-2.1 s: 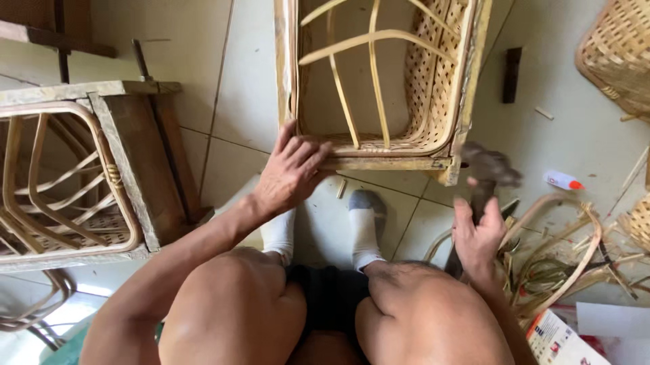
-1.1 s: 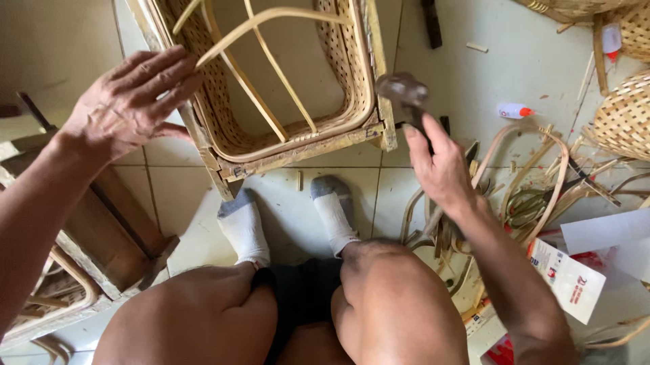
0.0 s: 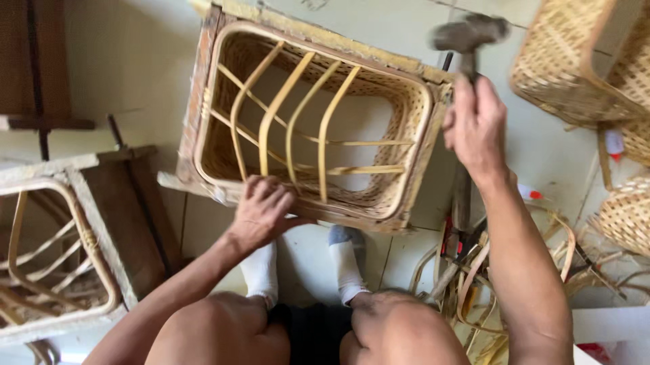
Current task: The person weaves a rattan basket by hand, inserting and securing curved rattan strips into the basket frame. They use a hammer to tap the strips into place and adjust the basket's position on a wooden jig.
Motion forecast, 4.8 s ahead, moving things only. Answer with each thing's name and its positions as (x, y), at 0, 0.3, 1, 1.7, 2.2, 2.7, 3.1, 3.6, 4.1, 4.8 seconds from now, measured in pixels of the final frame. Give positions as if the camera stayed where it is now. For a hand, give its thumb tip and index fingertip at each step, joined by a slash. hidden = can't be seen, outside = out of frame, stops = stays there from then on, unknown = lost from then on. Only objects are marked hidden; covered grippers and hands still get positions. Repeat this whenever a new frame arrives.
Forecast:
woven rattan basket in wooden jig: (313, 122) (312, 129) (313, 132) (331, 129) (318, 114) (315, 135) (309, 129) (310, 134) (304, 135) (322, 137)
ball-peen hammer with dark handle: (465, 112) (396, 87) (431, 174) (286, 218) (234, 186) (226, 127) (426, 217) (430, 225) (419, 222) (389, 223)
left hand: (307, 222)/(292, 194) (308, 222)/(305, 196) (275, 211)/(284, 192) (205, 199)/(186, 177) (201, 197)/(190, 178) (210, 196)/(186, 176) (319, 223)/(318, 195) (319, 217)/(323, 197) (316, 218)/(322, 197) (272, 219)/(244, 182)
right hand: (458, 89)/(452, 96) (378, 70)/(373, 70) (400, 78)/(389, 90) (285, 224)/(276, 201) (237, 192)/(226, 172) (224, 129)/(233, 124) (421, 176)/(405, 201) (393, 198)/(394, 221) (386, 198)/(389, 222) (370, 197)/(368, 218)

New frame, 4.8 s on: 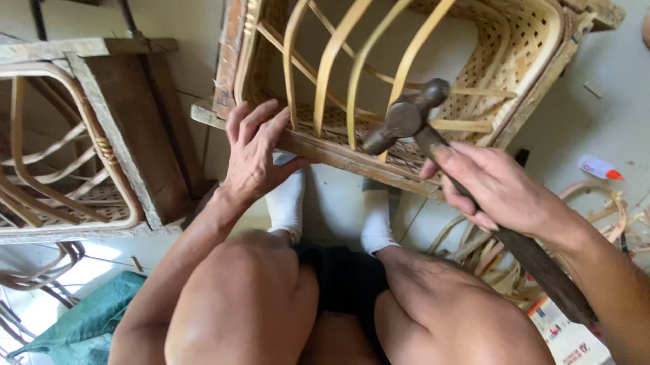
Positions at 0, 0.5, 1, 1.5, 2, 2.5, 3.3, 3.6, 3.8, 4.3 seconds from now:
woven rattan basket in wooden jig: (391, 66) (412, 64) (385, 62) (344, 56) (332, 30) (341, 30) (331, 13) (322, 11) (304, 5) (324, 19)
ball-peen hammer with dark handle: (469, 193) (439, 159) (465, 197) (493, 228) (454, 192) (446, 213) stops
short flat rattan strip: hidden hidden hidden hidden (465, 227) (465, 227) (479, 233) (455, 221) (435, 224) (502, 156)
left hand: (307, 159)/(285, 110) (303, 159)/(285, 123) (298, 156)/(283, 117) (391, 179)/(411, 162) (393, 169)/(419, 157) (379, 163)/(409, 154) (390, 149)/(419, 141) (381, 149)/(416, 138) (378, 146)/(404, 135) (390, 165)/(404, 145)
right hand: (448, 156)/(431, 179) (404, 133)/(396, 158) (439, 155)/(417, 175) (479, 212)/(471, 217) (424, 182)/(443, 177) (474, 249)/(483, 244) (487, 225)/(490, 219) (454, 218)/(458, 219) (435, 214)/(434, 216) (590, 106)/(597, 82)

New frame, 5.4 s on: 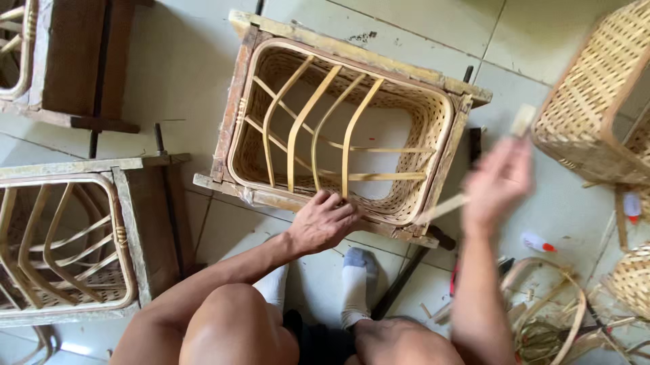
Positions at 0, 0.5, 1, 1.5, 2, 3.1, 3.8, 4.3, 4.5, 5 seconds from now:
woven rattan basket in wooden jig: (340, 132) (344, 135) (314, 126) (360, 125) (375, 116) (369, 125) (384, 70) (394, 112) (384, 123) (384, 123)
short flat rattan strip: (475, 191) (473, 271) (470, 278) hidden hidden hidden hidden hidden hidden hidden
left hand: (350, 229)/(360, 214) (355, 231)/(361, 217) (346, 228)/(351, 205) (330, 245)/(326, 222) (62, 363)/outside (280, 149)/(257, 122) outside (244, 33)/(218, 19) (241, 41)/(218, 27) outside
right hand: (501, 148)/(490, 143) (473, 259)/(478, 252) (471, 265)/(477, 256) (489, 229)/(502, 217) (477, 192)/(487, 180) (443, 230)/(461, 208) (464, 157)/(483, 129) (465, 129)/(475, 111) (418, 8)/outside outside

